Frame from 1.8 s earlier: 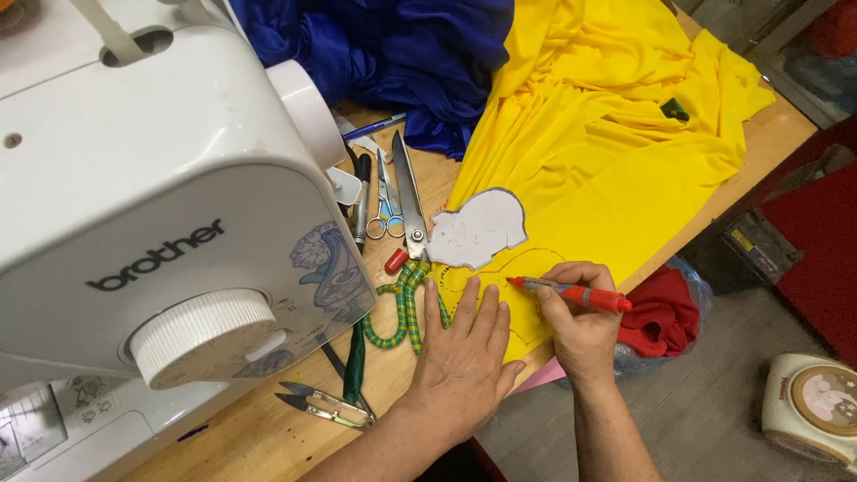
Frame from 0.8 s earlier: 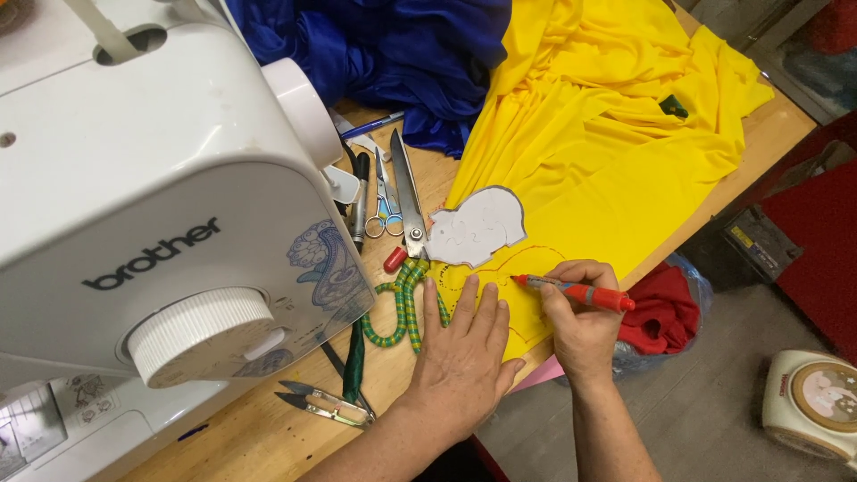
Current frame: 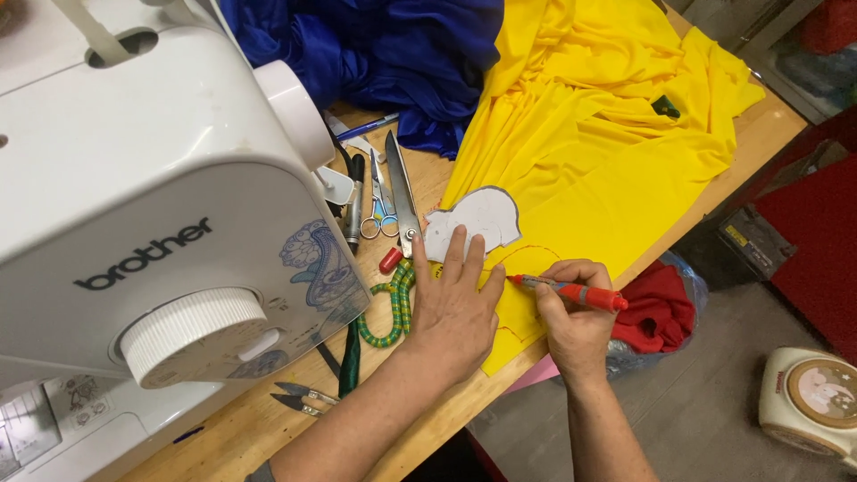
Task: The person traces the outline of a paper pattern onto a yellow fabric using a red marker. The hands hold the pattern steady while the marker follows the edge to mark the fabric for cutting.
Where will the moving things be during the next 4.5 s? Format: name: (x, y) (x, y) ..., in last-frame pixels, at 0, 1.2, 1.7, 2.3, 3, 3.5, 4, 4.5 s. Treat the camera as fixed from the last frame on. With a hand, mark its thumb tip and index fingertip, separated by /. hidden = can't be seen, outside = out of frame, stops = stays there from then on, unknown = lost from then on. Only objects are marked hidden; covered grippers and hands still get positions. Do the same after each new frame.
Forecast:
red marker: (568, 291) (579, 298) (579, 294) (580, 296) stops
left hand: (492, 308)/(501, 272) (487, 309)/(498, 272) (520, 372)/(516, 317) (532, 376)/(519, 322) (531, 377)/(519, 322) (533, 386)/(520, 328) (523, 400)/(510, 342) (520, 403)/(509, 345)
right hand: (536, 283)/(558, 277) (551, 287)/(572, 286) (553, 287)/(565, 281) (554, 289)/(565, 282) (561, 294)/(572, 287) stops

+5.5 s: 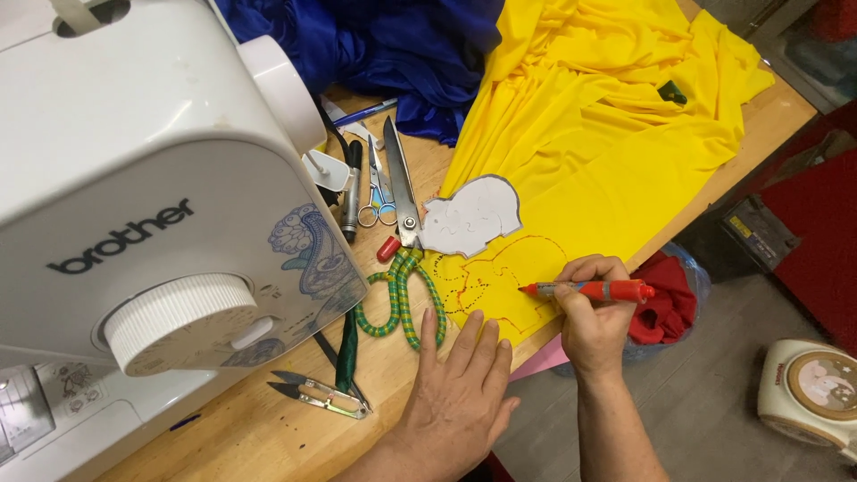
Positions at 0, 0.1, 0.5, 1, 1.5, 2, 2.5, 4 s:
red marker: (587, 289) (587, 290) (586, 290) (591, 293) (573, 314) (568, 315) (568, 311) (560, 315)
right hand: (560, 287)/(574, 281) (562, 289)/(575, 282) (560, 289)/(574, 282) (567, 289)/(580, 284) (546, 314)/(561, 304) (541, 315)/(552, 304) (542, 310)/(551, 299) (532, 318)/(546, 307)

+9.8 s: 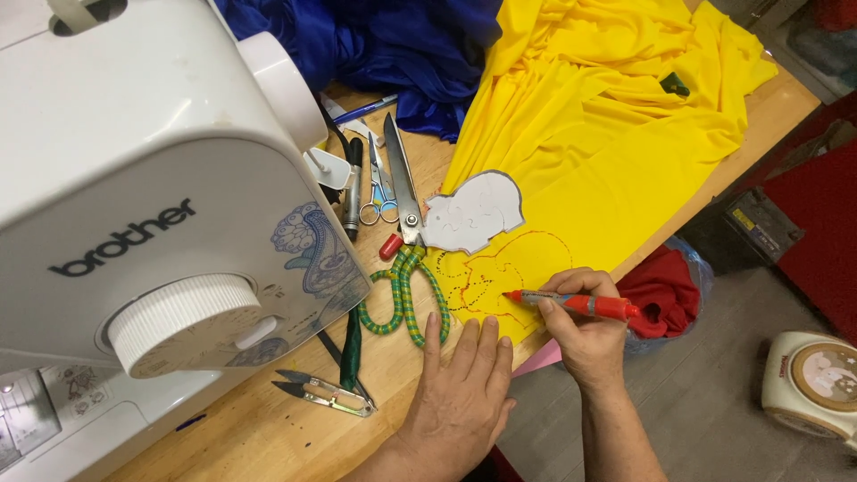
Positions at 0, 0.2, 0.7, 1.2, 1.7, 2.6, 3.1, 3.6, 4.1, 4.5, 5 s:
red marker: (570, 303) (571, 302) (573, 302) (573, 302) (576, 303) (577, 304) (579, 306) (579, 306) (582, 306) (583, 304) (588, 303)
left hand: (512, 406)/(506, 340) (512, 406)/(508, 340) (511, 407)/(506, 340) (511, 408)/(507, 340) (511, 408)/(508, 340) (521, 399)/(514, 331) (535, 407)/(514, 320) (538, 400)/(518, 313) stops
right hand: (543, 299)/(556, 288) (546, 298)/(557, 286) (546, 298)/(560, 289) (546, 298)/(558, 288) (550, 298)/(564, 290) (550, 300)/(561, 290) (553, 301)/(567, 294) (552, 302)/(566, 294) (554, 301)/(568, 295) (556, 301)/(570, 293) (560, 298)/(574, 292)

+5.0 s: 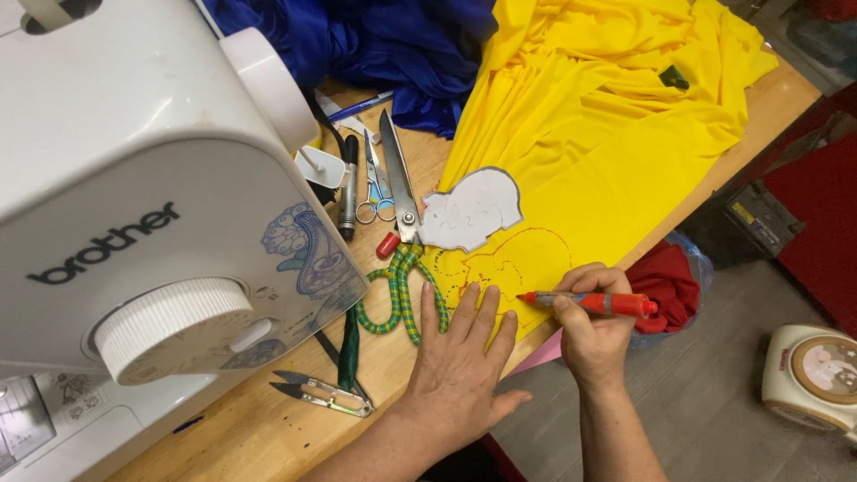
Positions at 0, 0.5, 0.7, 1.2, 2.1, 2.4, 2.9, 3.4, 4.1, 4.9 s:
red marker: (587, 301) (597, 300) (598, 299) (620, 295) (593, 300) (594, 299) (598, 298) (603, 298) stops
right hand: (558, 297)/(573, 290) (572, 293)/(589, 287) (572, 293)/(586, 284) (595, 284)/(613, 282) (565, 296)/(578, 284) (568, 292)/(581, 283) (572, 291)/(584, 281) (575, 290)/(590, 284) stops

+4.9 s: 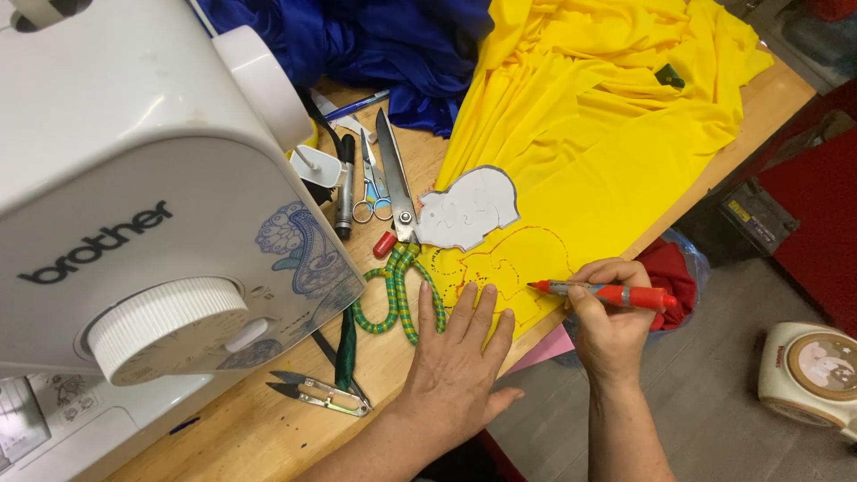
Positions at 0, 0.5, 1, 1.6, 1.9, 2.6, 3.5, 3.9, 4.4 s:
red marker: (601, 292) (590, 291) (589, 290) (591, 291) (589, 292) (607, 291) (617, 303) (610, 303) (609, 300)
left hand: (524, 395)/(511, 314) (522, 394)/(511, 313) (522, 395)/(511, 312) (523, 394)/(511, 313) (522, 394)/(510, 312) (522, 396)/(510, 313) (554, 400)/(539, 315) (556, 395)/(539, 312) (553, 391)/(538, 312)
right hand: (574, 285)/(590, 280) (563, 284)/(579, 275) (562, 285)/(576, 277) (565, 284)/(579, 276) (563, 284)/(576, 276) (578, 284)/(597, 281) (589, 299)/(604, 290) (581, 299)/(598, 290) (580, 296)/(595, 286)

